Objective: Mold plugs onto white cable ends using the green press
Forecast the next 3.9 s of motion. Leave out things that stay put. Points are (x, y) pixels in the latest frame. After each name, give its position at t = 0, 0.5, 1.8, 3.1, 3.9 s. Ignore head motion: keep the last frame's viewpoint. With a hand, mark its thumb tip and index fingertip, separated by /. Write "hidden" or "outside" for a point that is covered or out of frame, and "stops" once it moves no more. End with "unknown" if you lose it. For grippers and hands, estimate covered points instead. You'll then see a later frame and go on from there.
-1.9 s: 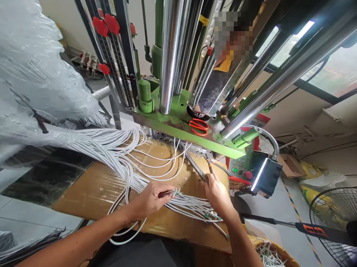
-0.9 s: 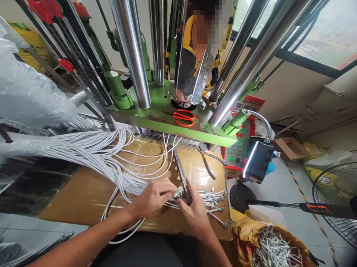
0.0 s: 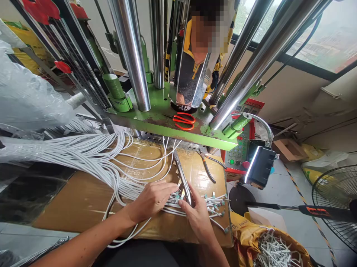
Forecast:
long metal connector jig bar: (184, 179) (184, 179) (189, 178) (190, 179) (194, 178)
bunch of four white cables: (162, 196) (159, 190) (163, 183) (166, 182) (170, 183)
left hand: (169, 193)/(180, 190) (173, 180)/(175, 179) (173, 169)/(174, 168) (176, 167)/(181, 168) (188, 190)/(194, 171)
right hand: (180, 200)/(186, 181) (181, 198)/(186, 180) (189, 200)/(191, 184) (187, 200)/(189, 183) (195, 198)/(198, 182)

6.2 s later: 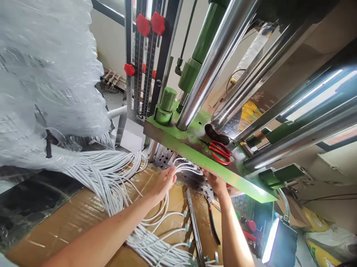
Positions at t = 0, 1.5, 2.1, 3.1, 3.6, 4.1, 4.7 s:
bunch of four white cables: (172, 174) (130, 179) hidden hidden hidden hidden hidden
bunch of four white cables: (167, 231) (167, 231) (168, 233) (172, 198) (174, 185) (174, 184) (172, 187)
left hand: (178, 166)/(180, 173) (137, 180)/(134, 189) (151, 161)/(151, 158) unknown
right hand: (203, 171)/(204, 173) (208, 238)/(204, 240) (206, 266)/(201, 254) unknown

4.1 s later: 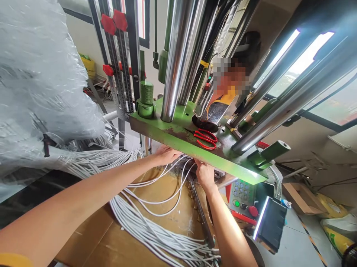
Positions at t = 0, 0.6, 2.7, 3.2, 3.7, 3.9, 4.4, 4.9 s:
bunch of four white cables: (172, 178) (170, 181) (162, 189) stops

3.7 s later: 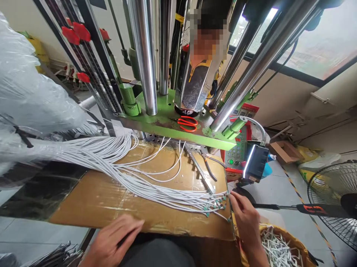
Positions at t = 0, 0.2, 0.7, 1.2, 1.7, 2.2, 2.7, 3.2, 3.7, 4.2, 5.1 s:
long metal connector jig bar: (199, 169) (199, 169) (199, 169) (199, 169) (199, 169) (199, 169) (199, 169) (199, 169) (192, 171) (188, 178) (189, 178)
bunch of four white cables: hidden hidden hidden hidden (160, 189) (147, 210) (155, 221) (155, 202) (154, 201) (157, 198) (162, 194)
left hand: (137, 233)/(144, 224) (155, 195)/(168, 188) (170, 181)/(166, 187) (169, 181)/(165, 189) (157, 189)/(163, 187) (145, 215)/(151, 217) (166, 222)/(161, 238) (174, 200)/(170, 205) (174, 196)/(171, 200) unknown
right hand: (232, 198)/(230, 195) (201, 182)/(197, 172) (193, 175)/(187, 170) (178, 188)/(174, 182) (182, 191)/(177, 185) (192, 200)/(183, 193) (191, 199)/(187, 178) (195, 178)/(192, 169) (201, 187)/(197, 181) (189, 200)/(191, 183) (185, 201)/(189, 182)

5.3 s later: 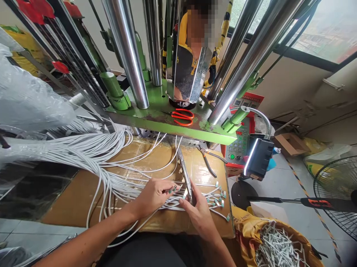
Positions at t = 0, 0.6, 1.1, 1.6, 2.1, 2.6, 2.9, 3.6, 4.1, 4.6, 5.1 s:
long metal connector jig bar: (186, 175) (186, 175) (186, 176) (185, 175) (186, 175) (186, 176) (186, 176) (185, 177) (186, 176) (189, 176) (193, 175)
bunch of four white cables: (160, 194) (161, 196) (162, 192) (163, 192) (160, 188) (161, 188) (160, 188) (160, 188) (161, 187) (163, 186) (167, 183)
left hand: (174, 190)/(179, 193) (168, 191)/(182, 188) (174, 186)/(183, 186) (183, 184)/(182, 183) (174, 177)/(178, 176) (171, 178)/(180, 178) (173, 177)/(180, 177) (172, 178)/(178, 178) (172, 179)/(179, 178) (174, 175)/(181, 169) (179, 168)/(184, 168)
right hand: (182, 198)/(188, 178) (182, 198)/(186, 178) (181, 198)/(185, 178) (181, 198)/(186, 178) (181, 198)/(186, 178) (181, 198)/(186, 177) (181, 198)/(185, 178) (181, 197)/(185, 177) (181, 197)/(185, 177) (187, 196)/(189, 177) (192, 197)/(195, 177)

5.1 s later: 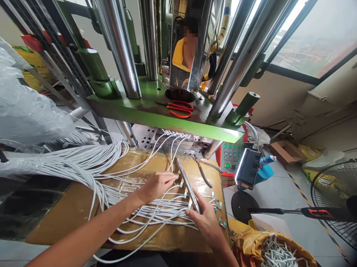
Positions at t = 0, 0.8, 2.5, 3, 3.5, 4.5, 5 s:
long metal connector jig bar: hidden hidden hidden hidden (187, 155) (198, 173) (199, 171)
bunch of four white cables: (159, 154) (159, 154) (145, 146) (145, 141) (162, 155) hidden hidden
left hand: (174, 179)/(179, 179) (174, 176)/(185, 170) (167, 150)/(168, 150) (160, 141)/(164, 146) (169, 158)/(172, 164) unknown

